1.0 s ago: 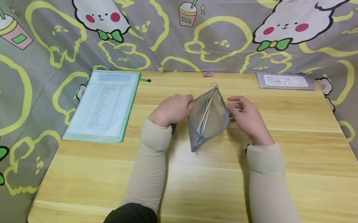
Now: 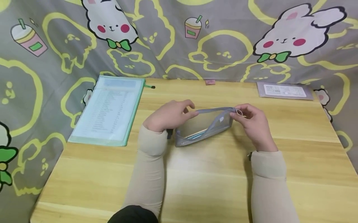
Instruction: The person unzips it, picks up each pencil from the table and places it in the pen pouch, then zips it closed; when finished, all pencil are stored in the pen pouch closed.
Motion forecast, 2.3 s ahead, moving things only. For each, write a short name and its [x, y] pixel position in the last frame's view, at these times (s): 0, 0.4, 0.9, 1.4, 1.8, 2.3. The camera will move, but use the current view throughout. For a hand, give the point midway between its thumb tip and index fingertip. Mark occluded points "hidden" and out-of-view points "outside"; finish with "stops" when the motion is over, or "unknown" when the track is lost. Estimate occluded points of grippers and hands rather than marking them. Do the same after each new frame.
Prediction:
gray mesh pen pouch: [204, 126] [212, 117] [210, 113] stops
left hand: [197, 111] [187, 118] [182, 107] [185, 103] [239, 112] [247, 107]
right hand: [233, 111] [243, 110] [242, 112] stops

